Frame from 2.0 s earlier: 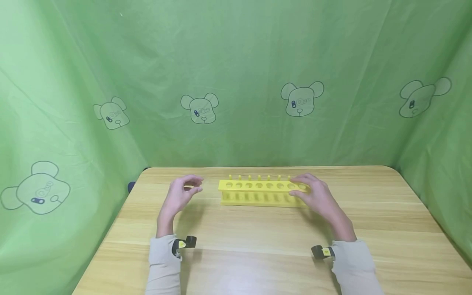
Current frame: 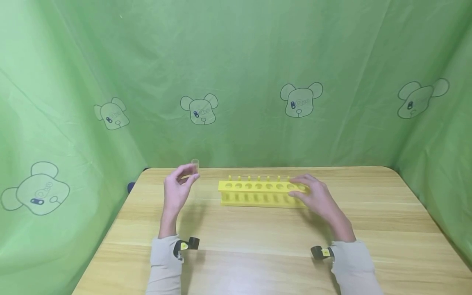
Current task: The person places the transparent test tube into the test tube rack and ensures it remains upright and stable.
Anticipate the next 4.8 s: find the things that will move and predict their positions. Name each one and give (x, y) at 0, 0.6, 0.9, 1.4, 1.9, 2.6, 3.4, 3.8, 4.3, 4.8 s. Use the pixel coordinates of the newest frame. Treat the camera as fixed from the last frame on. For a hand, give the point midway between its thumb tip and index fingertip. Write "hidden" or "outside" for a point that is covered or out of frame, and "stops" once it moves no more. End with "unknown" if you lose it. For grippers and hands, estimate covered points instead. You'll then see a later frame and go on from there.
transparent test tube: (196, 179) (195, 177) (194, 175) (194, 173) (195, 171) (200, 167) (207, 165) (209, 165) (210, 165) (213, 164)
left hand: (209, 170) (208, 167) (206, 164) (204, 161) (206, 160) (211, 156) (217, 155) (219, 155) (220, 154) (223, 153)

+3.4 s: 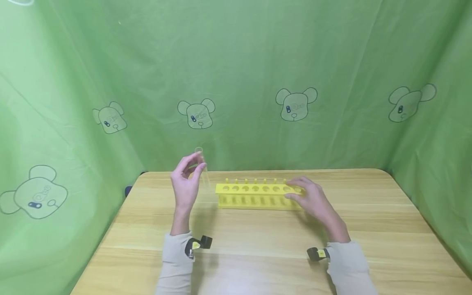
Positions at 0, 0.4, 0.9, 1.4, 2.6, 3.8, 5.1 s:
transparent test tube: (204, 168) (206, 168) (207, 168) (210, 167) (219, 166) (226, 163) (230, 164)
left hand: (215, 158) (216, 158) (217, 157) (220, 156) (230, 155) (238, 153) (241, 153)

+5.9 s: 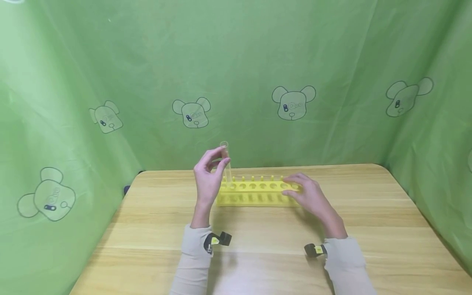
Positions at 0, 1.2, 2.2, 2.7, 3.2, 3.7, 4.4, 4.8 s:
transparent test tube: (227, 163) (233, 162) (236, 162) (239, 161) (241, 161) (243, 161) (247, 160) (249, 160)
left hand: (239, 153) (244, 152) (248, 152) (250, 151) (252, 151) (255, 151) (258, 151) (260, 151)

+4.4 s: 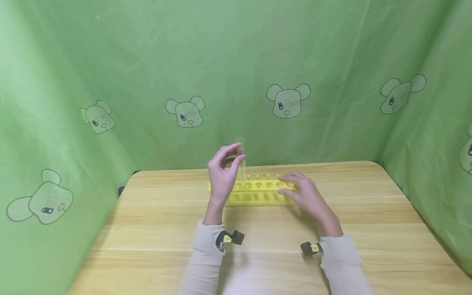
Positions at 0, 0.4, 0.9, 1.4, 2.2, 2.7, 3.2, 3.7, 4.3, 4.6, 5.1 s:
transparent test tube: (242, 160) (244, 159) (244, 161) (246, 162) (248, 164) stops
left hand: (254, 150) (256, 150) (256, 151) (257, 153) (259, 155) stops

